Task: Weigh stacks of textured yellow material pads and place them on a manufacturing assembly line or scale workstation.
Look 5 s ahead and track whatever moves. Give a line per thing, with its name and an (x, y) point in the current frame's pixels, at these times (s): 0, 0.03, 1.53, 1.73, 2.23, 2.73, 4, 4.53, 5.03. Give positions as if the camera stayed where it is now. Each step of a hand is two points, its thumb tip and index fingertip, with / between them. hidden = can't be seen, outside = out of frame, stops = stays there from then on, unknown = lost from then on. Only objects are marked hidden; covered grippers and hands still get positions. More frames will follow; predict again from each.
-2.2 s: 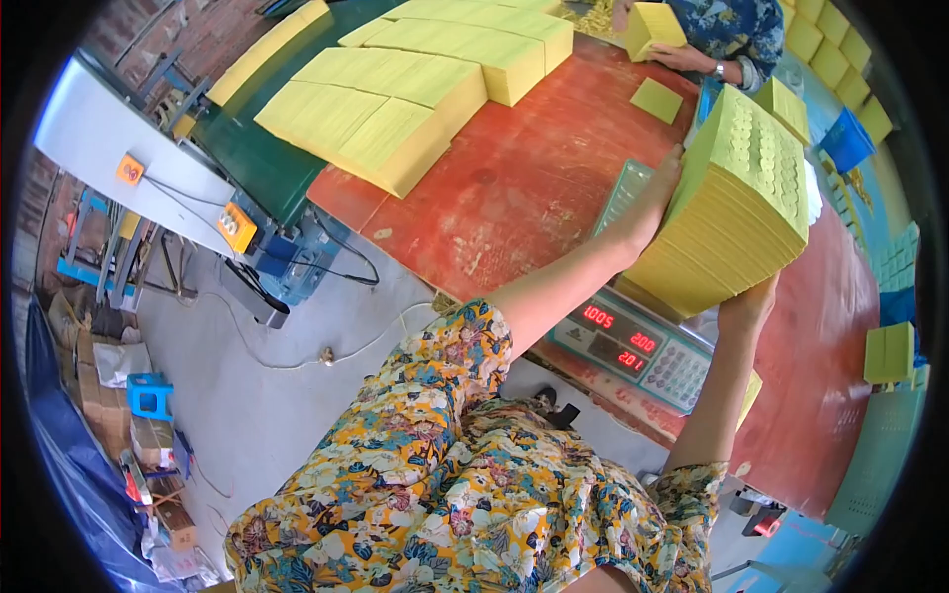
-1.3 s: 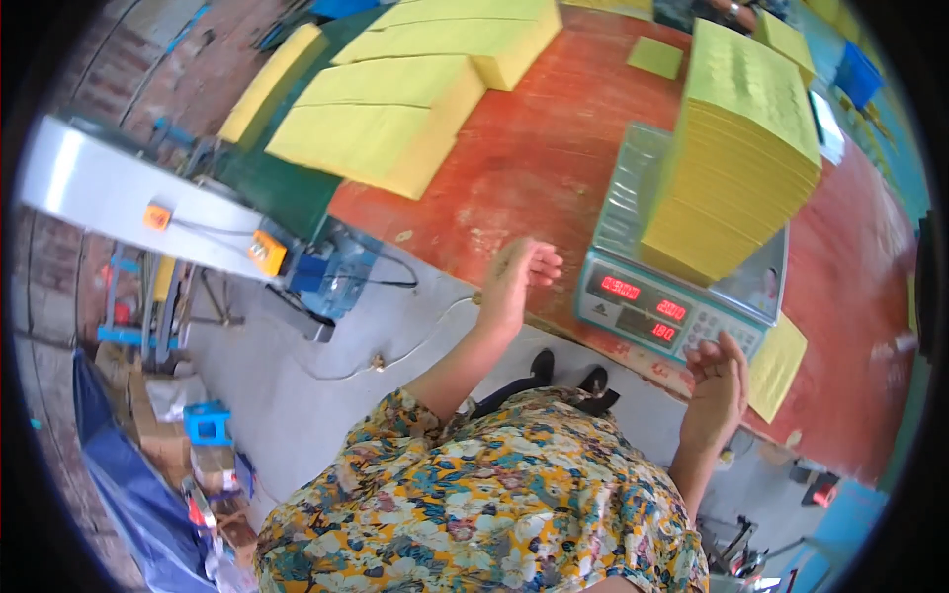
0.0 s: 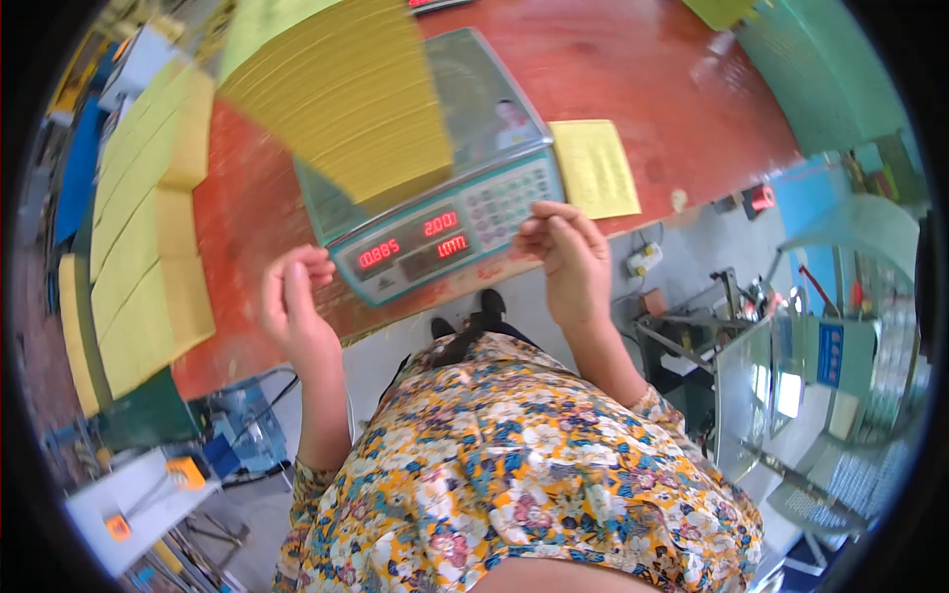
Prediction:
tall stack of yellow pads: (344, 101) (344, 101) (344, 101) (344, 101) (344, 101) (344, 101) (357, 73) (345, 100) (530, 37)
thin embossed yellow pad: (595, 169) (595, 169) (615, 117) outside outside outside hidden hidden hidden
left hand: (302, 265)/(318, 254) (324, 261)/(339, 251) (523, 145)/(536, 165) outside/(241, 2) (232, 25)/(227, 48) (212, 44)/(227, 59) outside/(274, 1) (267, 58)/(315, 79) outside
right hand: (557, 221)/(539, 209) (558, 220)/(540, 208) (683, 176)/(663, 155) outside outside outside (428, 4)/(407, 18) (504, 220)/(485, 210) (631, 123)/(599, 114)

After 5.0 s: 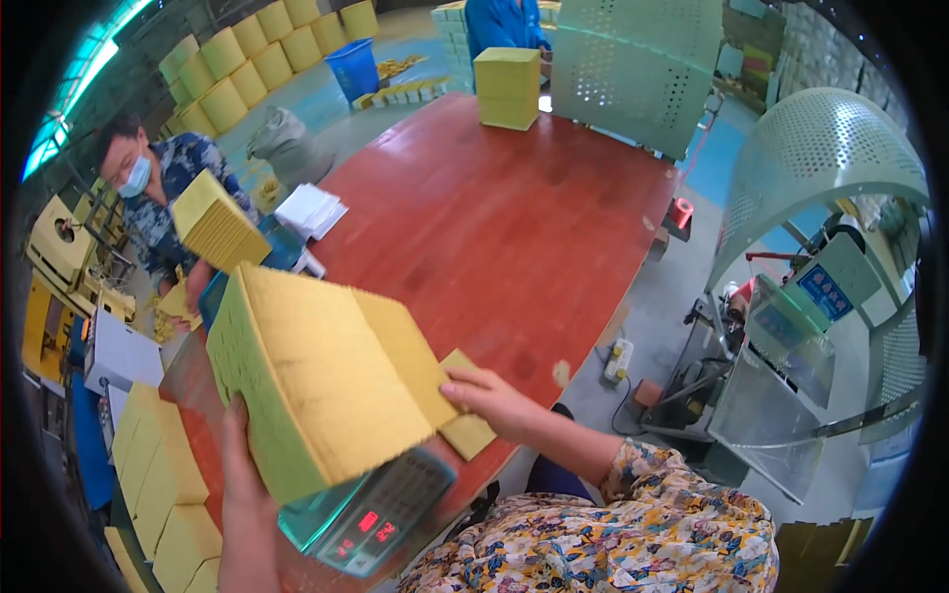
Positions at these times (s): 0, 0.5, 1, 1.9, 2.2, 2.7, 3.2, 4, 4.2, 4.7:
tall stack of yellow pads: (326, 378) (532, 157) (572, 100) (555, 122) stops
short stack of yellow pads: (180, 478) (180, 478) (180, 478) (180, 478) (180, 478) (180, 478) (184, 471) (187, 477) (192, 463) (231, 491)
short stack of yellow pads: (163, 426) (163, 426) (163, 426) (163, 426) (163, 426) (163, 426) (174, 409) (177, 415) (185, 401) (222, 413)
left hand: (233, 395)/(277, 372) (522, 124)/(526, 143) (526, 67)/(503, 74) outside outside (174, 492)/(159, 491) (189, 456)/(168, 455) (186, 456)/(165, 458) (193, 445)/(169, 443) (236, 477)/(203, 472)
right hand: (441, 386)/(424, 381) (582, 191)/(575, 190) (589, 230)/(583, 220) (348, 558)/(325, 560) outside (164, 460)/(159, 452) (162, 403)/(161, 384) (156, 403)/(158, 388) (161, 394)/(162, 380) (195, 411)/(197, 397)

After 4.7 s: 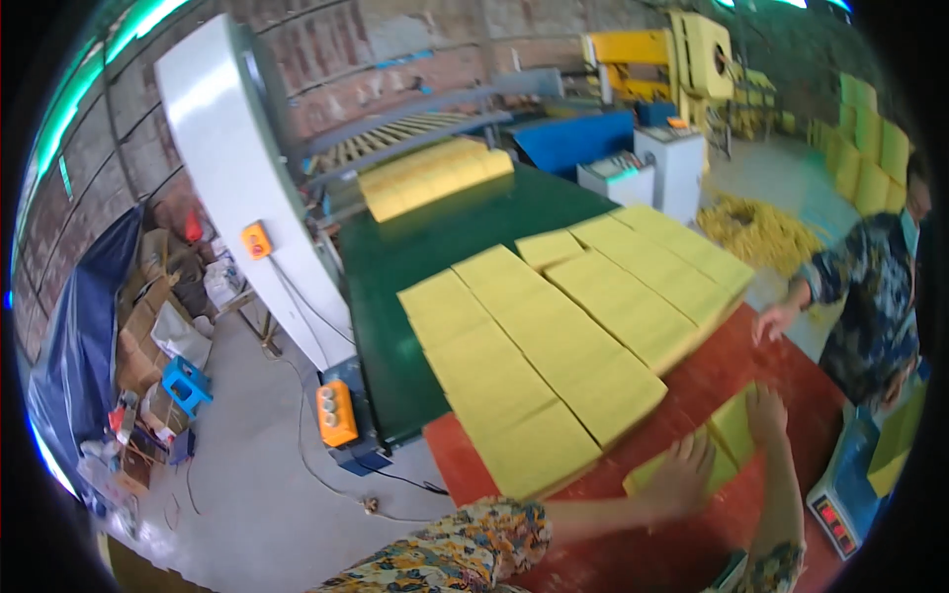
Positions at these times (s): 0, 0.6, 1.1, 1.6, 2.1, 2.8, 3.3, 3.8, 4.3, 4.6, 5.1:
short stack of yellow pads: (678, 471) (546, 582) (533, 577) outside outside outside stops
short stack of yellow pads: (740, 424) (660, 540) (624, 563) (624, 563) (624, 563) (624, 563) (637, 564) outside outside outside outside
left hand: (704, 495)/(710, 442) outside/(575, 577) outside/(561, 578) outside/(480, 587) outside unknown
right hand: (751, 396)/(759, 389) (676, 515)/(697, 499) outside outside unknown

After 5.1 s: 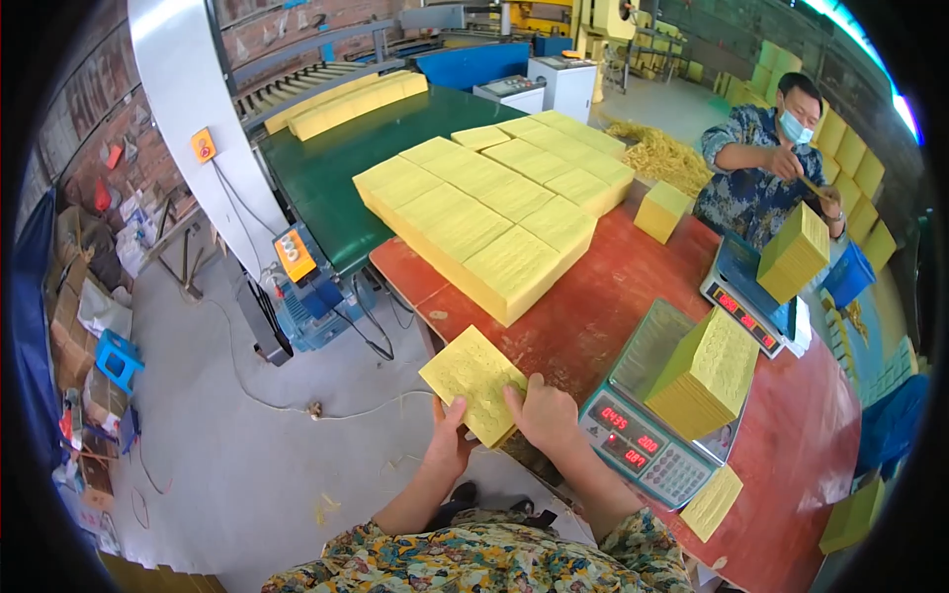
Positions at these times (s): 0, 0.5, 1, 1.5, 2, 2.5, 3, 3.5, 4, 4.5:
short stack of yellow pads: (701, 375) (701, 375) (701, 375) (701, 375) (701, 375) (701, 375) (687, 405) (683, 402) (696, 399) (696, 399)
short stack of yellow pads: (474, 385) (458, 409) (759, 325) (748, 329) (755, 337) (756, 342) (766, 340) (750, 339) (752, 351) (752, 351)
left hand: (457, 397)/(452, 385) (405, 402)/(432, 401) (738, 269)/(734, 268) (744, 279)/(734, 290) (750, 281)/(741, 295) (733, 275)/(725, 286) (723, 324)/(724, 325) (709, 315)/(706, 314) (540, 378)/(547, 376) (574, 403)/(585, 406)
right hand: (508, 391)/(536, 394) (528, 427)/(509, 430) (769, 359)/(749, 348) (751, 357)/(734, 357) (759, 365)/(742, 364) (764, 375)/(748, 371) (779, 365)/(755, 346) (762, 372)/(742, 354) (723, 510)/(715, 486) (669, 547)/(663, 524)

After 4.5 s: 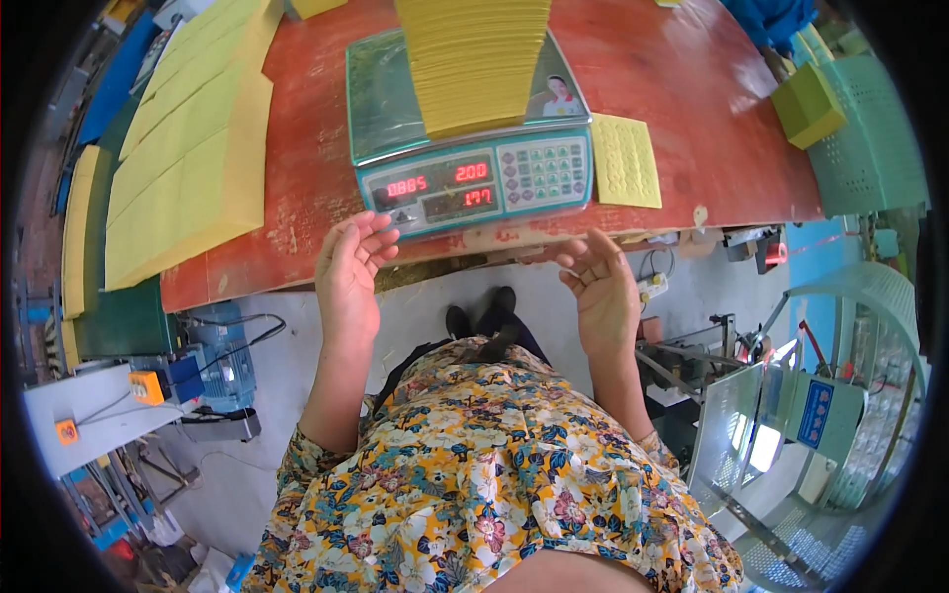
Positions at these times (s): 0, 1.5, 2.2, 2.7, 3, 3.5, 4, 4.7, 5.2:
thin embossed yellow pad: (626, 160) (654, 227) outside outside outside outside hidden hidden hidden
short stack of yellow pads: (473, 92) (473, 92) (473, 92) (473, 92) (473, 92) (473, 92) (473, 92) (473, 92) (492, 140)
left hand: (349, 228)/(368, 215) (630, 240)/(623, 235) outside outside outside outside (281, 198)/(303, 217) outside outside/(455, 4)
right hand: (623, 255)/(591, 233) (678, 261)/(667, 248) outside outside outside outside (632, 72)/(615, 55) (563, 2)/outside (531, 22)/(504, 21)

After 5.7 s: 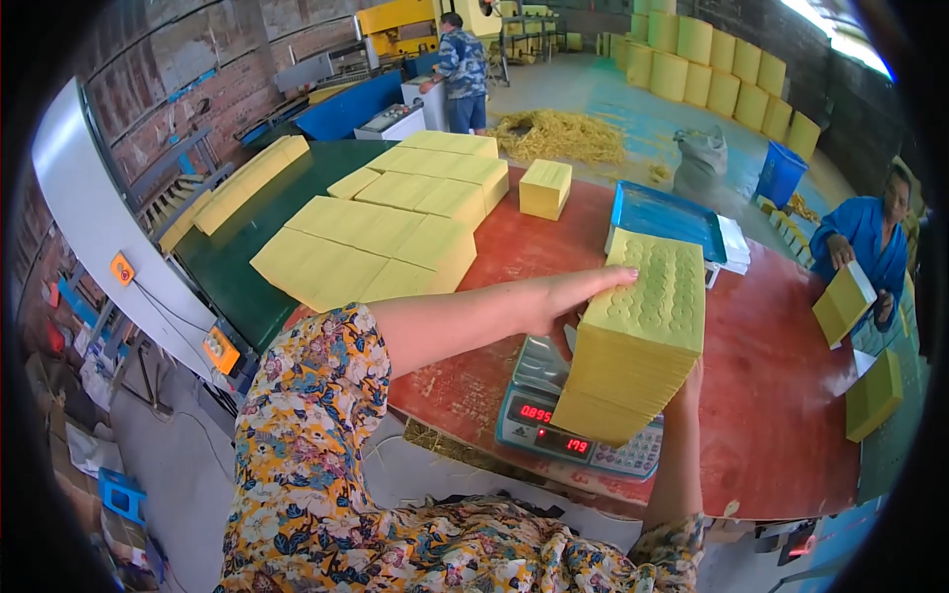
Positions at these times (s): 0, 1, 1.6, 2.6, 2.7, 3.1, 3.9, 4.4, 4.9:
short stack of yellow pads: (611, 408) (779, 436) (840, 420) hidden hidden hidden hidden hidden hidden
short stack of yellow pads: (642, 314) (801, 393) (874, 378) hidden hidden hidden hidden hidden hidden
short stack of yellow pads: (403, 285) (403, 285) (403, 285) (403, 285) (403, 285) (378, 306) (398, 375) (383, 403) (584, 328)
left hand: (629, 267)/(631, 303) (791, 371)/(780, 381) (872, 360)/(852, 370) (482, 429)/(491, 408) (453, 417)/(455, 393) (400, 295)/(381, 271) (438, 410)/(427, 362) (384, 406)/(385, 371) (546, 330)/(590, 327)
right hand: (680, 336)/(678, 317) (785, 448)/(770, 440) (830, 445)/(837, 439) (552, 413)/(540, 395) (505, 407)/(496, 384) (392, 269)/(392, 250) (463, 428)/(460, 416) (442, 447)/(440, 431) (577, 387)/(609, 337)

